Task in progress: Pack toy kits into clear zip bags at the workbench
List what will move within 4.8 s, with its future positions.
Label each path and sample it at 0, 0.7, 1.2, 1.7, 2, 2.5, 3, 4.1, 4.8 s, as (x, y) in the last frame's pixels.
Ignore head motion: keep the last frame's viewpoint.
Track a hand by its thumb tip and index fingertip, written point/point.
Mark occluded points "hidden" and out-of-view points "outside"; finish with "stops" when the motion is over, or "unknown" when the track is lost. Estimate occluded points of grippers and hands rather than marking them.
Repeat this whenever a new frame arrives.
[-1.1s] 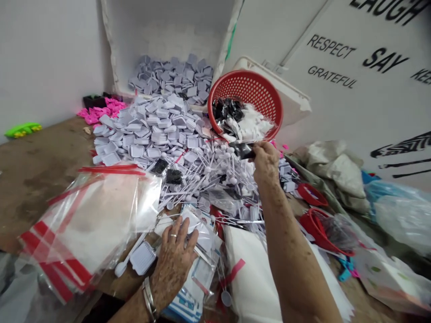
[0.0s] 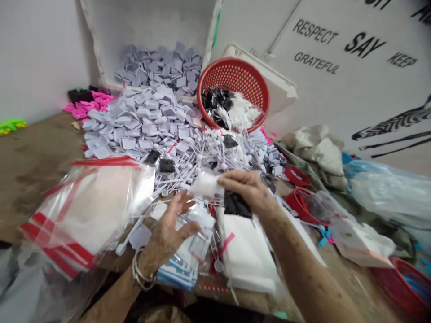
small black packet: (237, 205) (234, 289) (264, 305) (244, 259) (230, 254) (224, 253) (213, 258) (245, 269) (205, 254)
small white packet: (206, 186) (212, 269) (239, 283) (223, 253) (214, 250) (200, 244) (193, 245) hidden hidden
left hand: (198, 222)/(189, 196) (235, 302)/(223, 271) (200, 264)/(216, 249) (213, 272)/(216, 265) (217, 264)/(223, 258) (182, 237)/(178, 217) (184, 239)/(180, 219) (219, 261)/(225, 258) (193, 246)/(198, 227)
right hand: (220, 178)/(217, 182) (235, 275)/(232, 252) (256, 296)/(256, 285) (237, 260)/(239, 244) (223, 254)/(226, 240) (213, 251)/(217, 239) (209, 256)/(205, 239) (253, 270)/(250, 261) (216, 265)/(212, 253)

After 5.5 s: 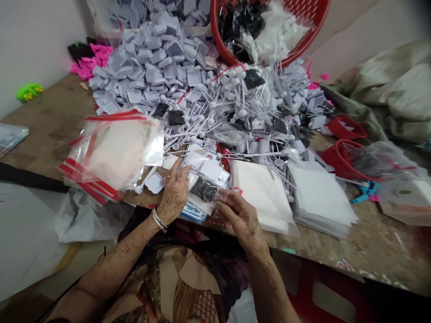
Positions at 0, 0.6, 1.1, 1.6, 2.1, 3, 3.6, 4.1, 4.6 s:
small black packet: (204, 188) (199, 188) (195, 186) (191, 185) (188, 183) (196, 184) (198, 190) stops
clear bag with toy kit: (202, 181) (201, 181) (202, 183) (202, 185) (194, 178) (202, 179) (202, 188) stops
left hand: (186, 178)/(190, 166) (184, 178)/(189, 166) (210, 194)/(219, 179) (203, 191)/(211, 176) (238, 181)/(240, 184) (231, 203)/(231, 207) (222, 227)/(218, 237) (224, 229)/(222, 232) (222, 229)/(219, 239)
right hand: (217, 202)/(218, 193) (216, 199)/(214, 197) (224, 206)/(218, 200) (245, 185)/(240, 187) (250, 185)/(242, 186) (254, 211)/(250, 209) (227, 234)/(224, 238) (224, 233)/(221, 230) (223, 230)/(216, 229)

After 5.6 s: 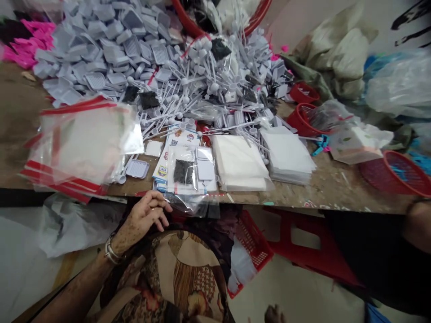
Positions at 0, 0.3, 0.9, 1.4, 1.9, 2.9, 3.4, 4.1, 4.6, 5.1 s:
small black packet: (183, 172) (183, 172) (174, 166) (170, 161) (167, 156) (1, 156) outside outside hidden hidden
clear bag with toy kit: (191, 172) (191, 172) (182, 166) (178, 161) (180, 157) (67, 140) outside outside stops
printed card with sticker sheet: (176, 148) (176, 148) (176, 148) (176, 148) (176, 148) (176, 148) (176, 148) (179, 161) stops
left hand: (163, 207)/(164, 202) (158, 208)/(174, 199) (164, 173)/(162, 184) (164, 166)/(168, 159) (197, 175)/(196, 157) (20, 159)/(43, 166) outside (58, 174)/(51, 166) (165, 186)/(166, 175) (168, 189)/(164, 176)

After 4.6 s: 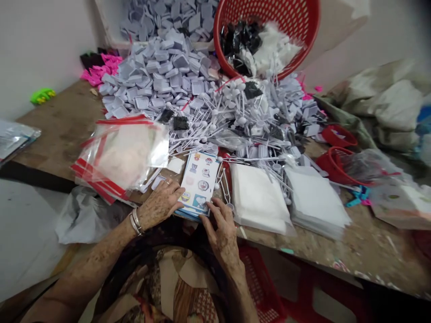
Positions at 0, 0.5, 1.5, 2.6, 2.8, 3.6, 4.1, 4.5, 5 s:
left hand: (181, 203)/(184, 192) (184, 207)/(182, 193) (188, 203)/(184, 193) (188, 194)/(186, 198) (187, 192)/(186, 196) (187, 203)/(202, 189) (200, 214)/(211, 198) (211, 217)/(213, 200) (211, 218)/(210, 198)
right hand: (205, 215)/(205, 202) (206, 211)/(206, 203) (206, 209)/(204, 200) (211, 202)/(210, 206) (210, 202)/(212, 208) (198, 213)/(201, 195) (267, 226)/(263, 204) (269, 212)/(257, 201) (272, 212)/(263, 196)

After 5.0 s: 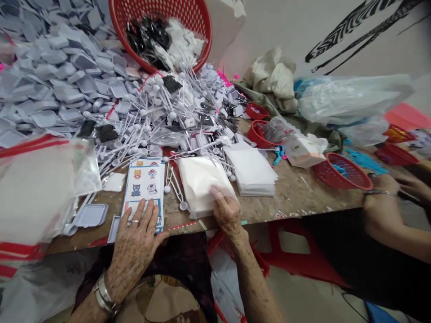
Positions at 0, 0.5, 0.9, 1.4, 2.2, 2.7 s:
printed card with sticker sheet: (144, 190) (144, 190) (144, 189) (145, 188) (128, 227) (128, 227)
translucent white paper sheet: (250, 165) (250, 165) (253, 163) (280, 151) (154, 177) (154, 177)
left hand: (164, 228)/(159, 207) (161, 228)/(160, 206) (159, 230)/(161, 205) (151, 224)/(161, 219) (130, 184)/(135, 171) (130, 180)/(135, 167)
right hand: (218, 197)/(206, 185) (263, 166)/(274, 165) (267, 155)/(270, 166) (288, 166)/(291, 165) (183, 191)/(187, 180) (167, 186)/(167, 182)

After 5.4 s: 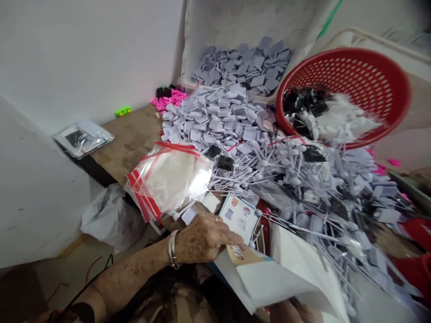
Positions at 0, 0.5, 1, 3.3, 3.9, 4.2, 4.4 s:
printed card with sticker sheet: (246, 257) (241, 282) (235, 313) (258, 273) (252, 278) (251, 280) (251, 281)
translucent white paper sheet: (273, 283) (237, 300) (199, 317) (266, 301) (267, 316) (262, 319) (262, 318)
empty clear bag with red strip: (173, 176) (175, 173) (197, 170) (272, 252) (275, 252) (275, 258) (281, 264)
left hand: (226, 235)/(239, 242) (171, 175)/(170, 175) (198, 181)/(195, 186) (271, 265)/(256, 261) (276, 258)/(253, 250) unknown

